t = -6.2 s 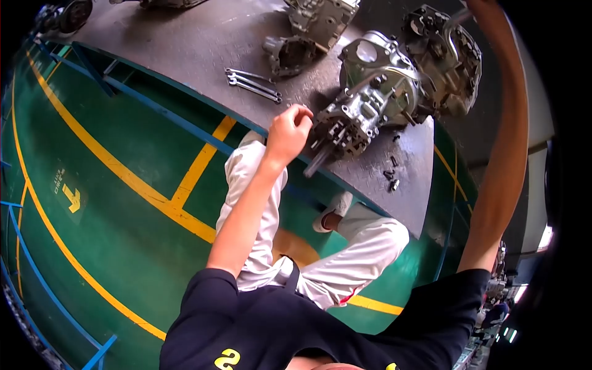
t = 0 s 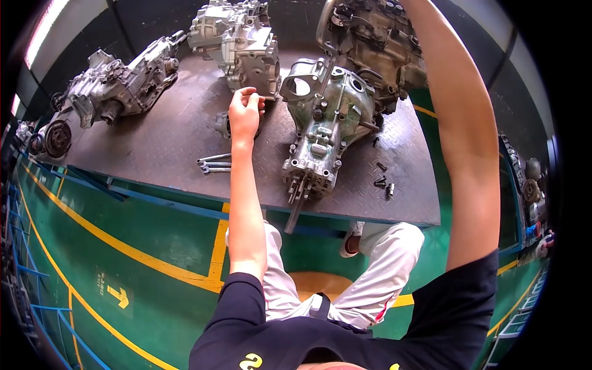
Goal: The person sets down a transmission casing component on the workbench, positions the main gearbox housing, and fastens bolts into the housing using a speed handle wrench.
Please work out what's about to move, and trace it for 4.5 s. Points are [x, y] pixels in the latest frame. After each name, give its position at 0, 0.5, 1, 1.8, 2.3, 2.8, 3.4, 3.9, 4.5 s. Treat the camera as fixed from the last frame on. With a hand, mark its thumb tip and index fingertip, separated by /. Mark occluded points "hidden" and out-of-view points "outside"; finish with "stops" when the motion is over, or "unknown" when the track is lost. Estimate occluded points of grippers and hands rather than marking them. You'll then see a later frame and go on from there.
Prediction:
speed handle wrench: hidden hidden [338, 32] [321, 27] [356, 21] [285, 7] [319, 18] [305, 13] [366, 48]

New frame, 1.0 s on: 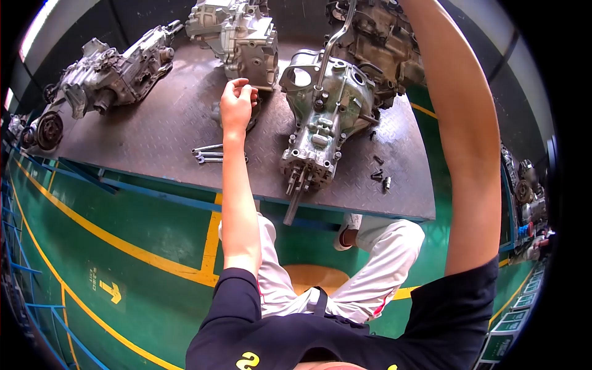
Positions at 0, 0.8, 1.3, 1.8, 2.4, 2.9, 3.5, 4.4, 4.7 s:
speed handle wrench: [347, 23] [331, 17] [366, 14] outside [328, 9] [312, 4] [373, 41] [449, 97] [474, 123]
chrome socket: [318, 92] [318, 90] [313, 89] [312, 94] hidden hidden [316, 93] [399, 140] [431, 165]
left hand: [247, 85]/[247, 81] [246, 92]/[244, 87] [249, 90]/[247, 85] [253, 90]/[250, 86] [265, 90]/[259, 84] [270, 87]/[261, 81] [274, 92]/[267, 86] unknown

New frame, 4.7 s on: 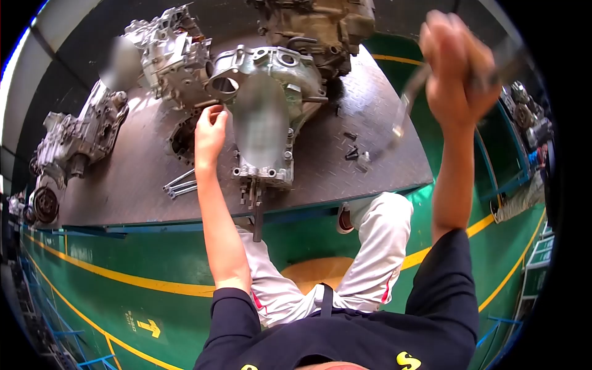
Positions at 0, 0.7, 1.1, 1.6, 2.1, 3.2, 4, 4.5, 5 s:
speed handle wrench: [426, 74] [370, 156] [362, 155] [387, 154] [389, 147] outside [167, 46] [190, 46] [162, 41]
chrome socket: [366, 163] [377, 245] [377, 238] [376, 232] [359, 216] hidden [205, 98] [217, 87] [215, 89]
left hand: [223, 112]/[218, 106] [221, 107]/[211, 97] [221, 104]/[220, 94] [217, 116]/[205, 95] [222, 111]/[211, 93] [224, 103]/[216, 91] [206, 103]/[206, 87] [213, 96]/[217, 86] [212, 96]/[216, 87]
right hand: [484, 44]/[446, 59] [391, 104]/[388, 123] [380, 100]/[377, 120] [407, 107]/[405, 122] [415, 104]/[407, 118] unknown

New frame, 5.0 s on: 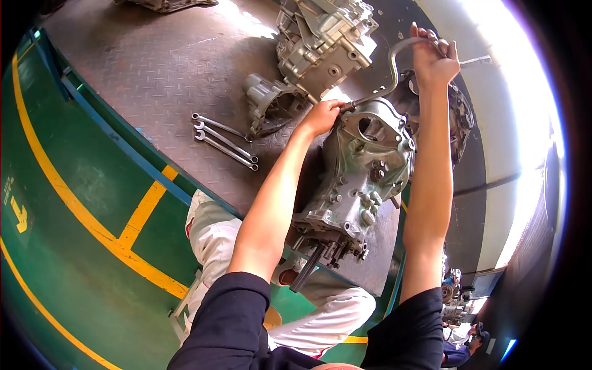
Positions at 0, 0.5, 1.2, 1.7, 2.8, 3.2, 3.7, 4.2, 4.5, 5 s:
speed handle wrench: [400, 46] [419, 81] [439, 288] [384, 319] [401, 249] [400, 256] [389, 248] [408, 254] [468, 193] [442, 135]
chrome socket: [346, 107] hidden hidden hidden hidden [348, 241] [348, 241] [348, 241] hidden hidden
chrome socket: [364, 253] [364, 253] [364, 253] [364, 253] [399, 263] [422, 269] [340, 98] [342, 97] [349, 100] [350, 102]
left hand: [339, 109]/[346, 106] [373, 97]/[364, 75] [405, 348]/[392, 352] [354, 255]/[354, 245] [363, 265]/[371, 253] [422, 276]/[434, 256] [352, 93]/[344, 84] [347, 102]/[346, 96] [349, 104]/[350, 98] [350, 109]/[349, 100]
right hand: [451, 39]/[440, 38] [488, 54]/[488, 58] [471, 273]/[461, 276] [387, 338]/[381, 340] [406, 272]/[400, 279] [410, 276]/[404, 283] [412, 271]/[406, 278] [438, 291]/[425, 296] [506, 234]/[495, 245] [494, 108]/[489, 126]

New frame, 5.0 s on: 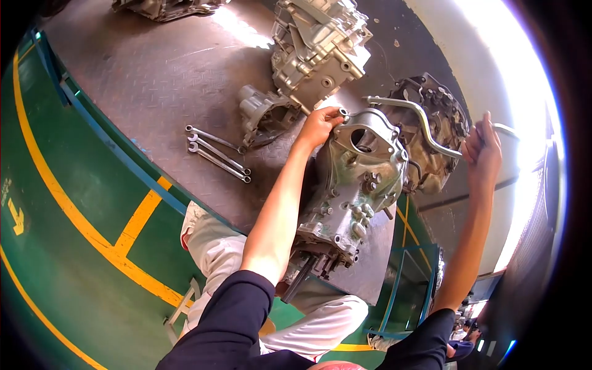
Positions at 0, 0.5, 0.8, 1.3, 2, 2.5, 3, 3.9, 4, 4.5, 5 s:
speed handle wrench: [433, 143] [408, 122] [407, 103] [399, 98] [396, 96] [400, 91] [382, 78] [403, 90] [396, 62] [417, 95] [404, 67]
right hand: [486, 113]/[481, 132] [444, 66]/[448, 93] [428, 42]/[440, 67] [425, 45]/[427, 67] [425, 45]/[431, 69] [430, 41]/[426, 45] [395, 20]/[394, 26] [433, 64]/[429, 60] [429, 53]/[425, 47] [459, 20]/[462, 29] [461, 24]/[469, 35]

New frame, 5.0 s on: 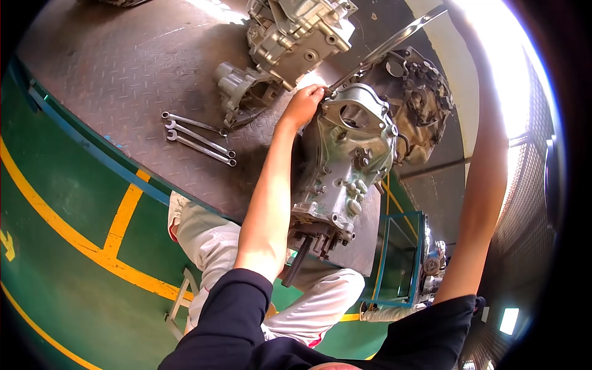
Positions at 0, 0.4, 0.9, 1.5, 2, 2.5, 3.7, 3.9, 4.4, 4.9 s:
speed handle wrench: [393, 42] [402, 55] [400, 54] [425, 74] [422, 84] [407, 41] [404, 39] [420, 74] [393, 26] [417, 90]
chrome socket: [327, 92] [332, 93] [336, 96] [343, 98] [340, 98] [340, 96] [341, 97] [335, 95] [330, 94] [330, 95]
left hand: [322, 89]/[326, 89] [326, 90]/[327, 86] [329, 89]/[330, 87] [327, 89]/[326, 87] [325, 91]/[327, 88] [326, 91]/[328, 88] [323, 85]/[326, 88] [320, 87]/[325, 91] [318, 84]/[322, 95] [312, 80]/[325, 95]
right hand: [456, 7]/[463, 17] [453, 12]/[464, 25] [449, 7]/[454, 18] [458, 18]/[449, 28] [457, 41]/[462, 53] [465, 42]/[464, 55] [472, 32]/[468, 38] [469, 31]/[465, 38] [479, 35]/[473, 41] [484, 33]/[480, 39]

